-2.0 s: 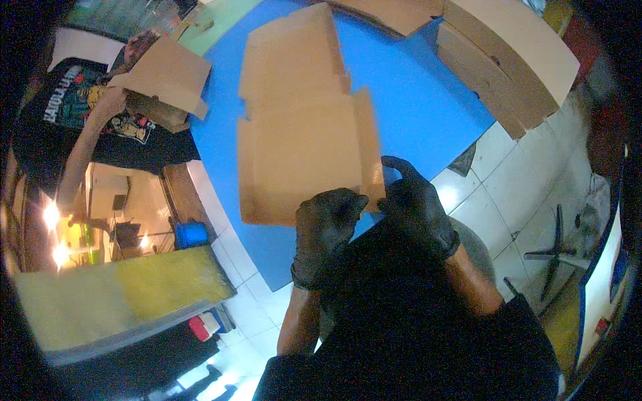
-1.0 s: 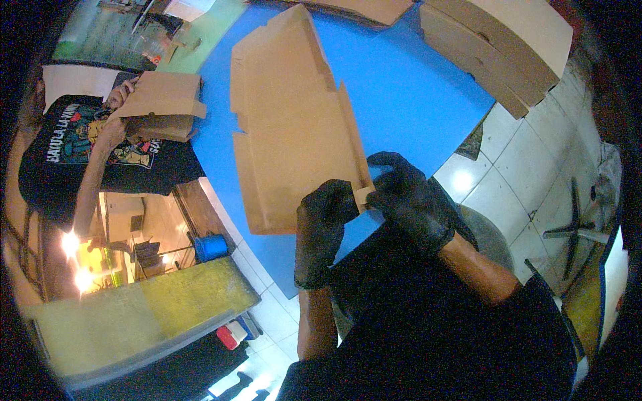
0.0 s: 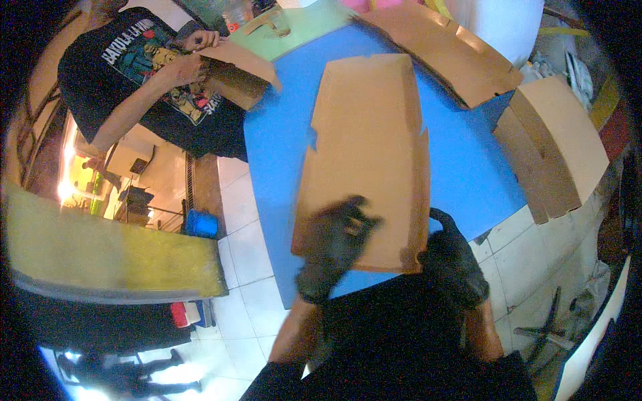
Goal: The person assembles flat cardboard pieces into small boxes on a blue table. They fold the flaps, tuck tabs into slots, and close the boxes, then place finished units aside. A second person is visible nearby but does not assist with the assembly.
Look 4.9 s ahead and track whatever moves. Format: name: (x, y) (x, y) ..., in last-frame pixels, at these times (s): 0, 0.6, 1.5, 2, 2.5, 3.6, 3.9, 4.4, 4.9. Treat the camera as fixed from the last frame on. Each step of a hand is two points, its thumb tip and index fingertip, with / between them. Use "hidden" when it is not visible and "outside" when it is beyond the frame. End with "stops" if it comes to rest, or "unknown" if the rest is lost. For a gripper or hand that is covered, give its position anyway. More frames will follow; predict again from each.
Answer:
brown cardboard box: (366, 160) (381, 176) (376, 199) (376, 216) (373, 202) (307, 135) (307, 132) (309, 132) (313, 125)
left hand: (375, 225)/(364, 210) (344, 212)/(338, 207) (319, 180)/(318, 183) (323, 230)/(307, 206) (318, 224)/(311, 221) (360, 139)/(361, 137) (359, 132)/(359, 133) (369, 135)/(360, 138) (360, 145)/(359, 141)
right hand: (421, 258)/(430, 214) (430, 211)/(438, 185) (428, 167)/(429, 154) (439, 203)/(439, 176) (437, 192)/(439, 180) (370, 133)/(369, 119) (368, 126)/(375, 122) stops

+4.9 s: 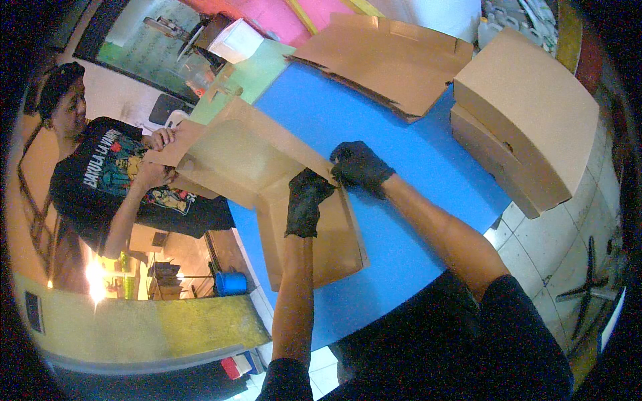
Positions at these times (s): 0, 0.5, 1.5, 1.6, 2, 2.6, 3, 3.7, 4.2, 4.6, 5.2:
brown cardboard box: (278, 190) (281, 192) (323, 154) (315, 161) (320, 153) (333, 148) (334, 146) (337, 146) (330, 148) (334, 147) (332, 155)
left hand: (329, 191)/(326, 188) (339, 191)/(334, 192) (290, 199)/(290, 198) (289, 199)/(289, 195) (295, 194)/(289, 193) (309, 200)/(298, 189) (307, 195)/(311, 197) (303, 195)/(308, 193) (301, 198)/(302, 199) (306, 200)/(305, 197) (297, 203)/(286, 195)
right hand: (333, 172)/(334, 166) (336, 163)/(338, 157) (368, 129)/(366, 123) (333, 160)/(329, 154) (310, 196)/(313, 194) (321, 191)/(328, 183) (318, 189)/(320, 179) (321, 205)/(329, 187) (310, 200)/(309, 188) (322, 202)/(323, 191) (319, 209)/(321, 196)

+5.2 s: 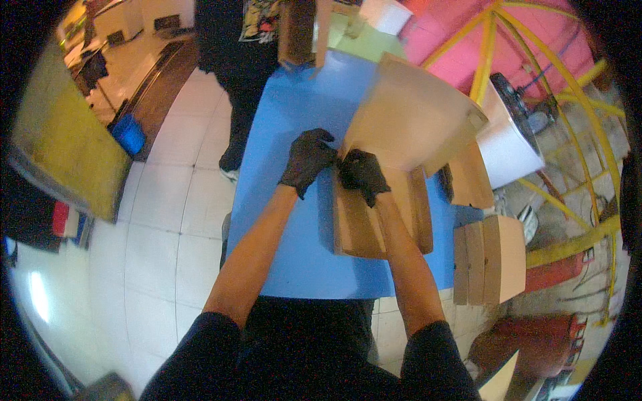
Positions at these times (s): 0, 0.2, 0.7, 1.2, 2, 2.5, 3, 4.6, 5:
brown cardboard box: (393, 160) (393, 154) (387, 178) (375, 186) (381, 143) (378, 143) (380, 143) (507, 241) (509, 240)
left hand: (333, 154)/(330, 139) (331, 142)/(328, 128) (330, 148)/(341, 126) (296, 140)/(309, 122) (346, 146)/(341, 118) (348, 143)/(341, 125) (346, 144)/(345, 133) (333, 148)/(339, 137) (336, 140)/(344, 138)
right hand: (334, 175)/(343, 168) (364, 180)/(364, 167) (438, 173)/(442, 168) (413, 246)/(429, 212) (391, 202)/(425, 183) (399, 196)/(426, 172) (398, 199)/(414, 174) (500, 284)/(524, 269) (499, 280)/(523, 266)

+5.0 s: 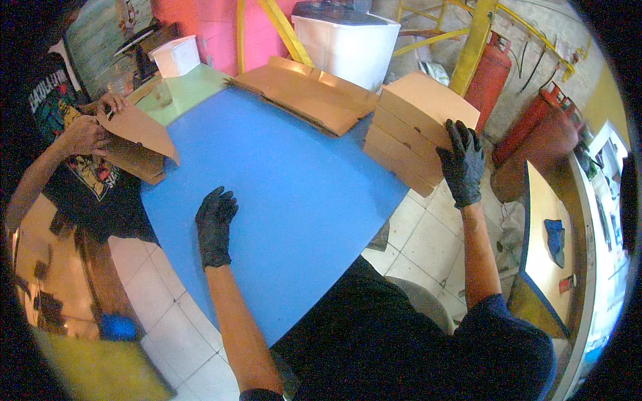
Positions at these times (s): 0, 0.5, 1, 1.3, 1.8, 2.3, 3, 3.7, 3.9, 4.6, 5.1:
brown cardboard box with holes along one edge: (136, 142) (136, 142) (136, 142) (136, 142) (136, 142) (209, 128) (229, 118) (201, 149) (199, 149) (209, 133) (216, 124)
left hand: (218, 198)/(223, 189) (219, 197)/(224, 188) (228, 199)/(227, 187) (219, 195)/(223, 185) (196, 178)/(205, 169) (196, 179)/(203, 170) (224, 174)/(220, 167) (195, 142)/(145, 137) (198, 134)/(147, 119) (221, 99)/(192, 68) (215, 90)/(201, 71)
right hand: (444, 150)/(450, 120) (408, 148)/(408, 126) (317, 136)/(320, 120) (309, 119)/(313, 108) (274, 103)/(280, 89) (264, 114)/(270, 108) (266, 107)/(263, 99) (238, 108)/(238, 91) (201, 109)/(194, 78) (222, 77)/(221, 82) (223, 78)/(221, 84)

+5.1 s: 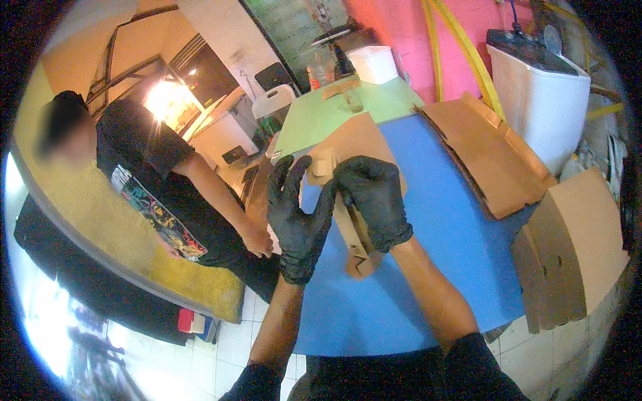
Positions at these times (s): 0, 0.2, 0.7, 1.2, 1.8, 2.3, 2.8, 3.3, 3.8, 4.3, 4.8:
brown cardboard box with holes along one edge: (358, 190) (367, 182) (373, 168) (374, 160) (343, 215) (340, 241) (318, 242) (283, 258) (281, 258) (339, 251) (365, 274)
left hand: (330, 185)/(311, 162) (338, 178)/(333, 164) (337, 172)/(334, 162) (333, 174)/(331, 165) (267, 172)/(264, 164) (276, 276)/(272, 270) (308, 282)/(294, 253) (256, 280)/(257, 268) (208, 241)/(220, 239) (253, 246)/(269, 246) (301, 268)/(295, 259)
right hand: (340, 175)/(338, 181) (350, 167)/(348, 173) (352, 162)/(350, 168) (354, 167)/(351, 172) (337, 220)/(353, 183) (337, 267)/(330, 232) (339, 238)/(348, 215) (288, 282)/(287, 243) (322, 213)/(337, 174) (380, 214)/(385, 206) (406, 251)/(420, 245)

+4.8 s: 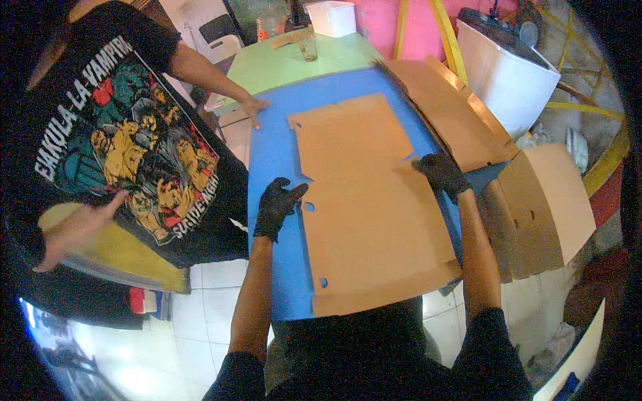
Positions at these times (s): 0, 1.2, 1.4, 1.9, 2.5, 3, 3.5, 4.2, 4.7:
brown cardboard box with holes along one edge: (366, 195) (329, 217) (329, 212) (341, 206) (338, 213) (342, 215) (340, 216) (336, 219) (331, 217)
left hand: (304, 189)/(290, 184) (301, 222)/(298, 209) (286, 204)/(279, 191) (274, 170)/(278, 166) (293, 163)/(291, 150) (298, 172)/(296, 140) (293, 177)/(297, 142) (291, 201)/(289, 159) (297, 168)/(287, 154)
right hand: (413, 168)/(422, 164) (350, 218)/(357, 204) (363, 204)/(376, 181) (394, 158)/(394, 149) (363, 155)/(362, 138) (364, 167)/(357, 125) (370, 168)/(357, 131) (369, 185)/(362, 143) (367, 168)/(365, 153)

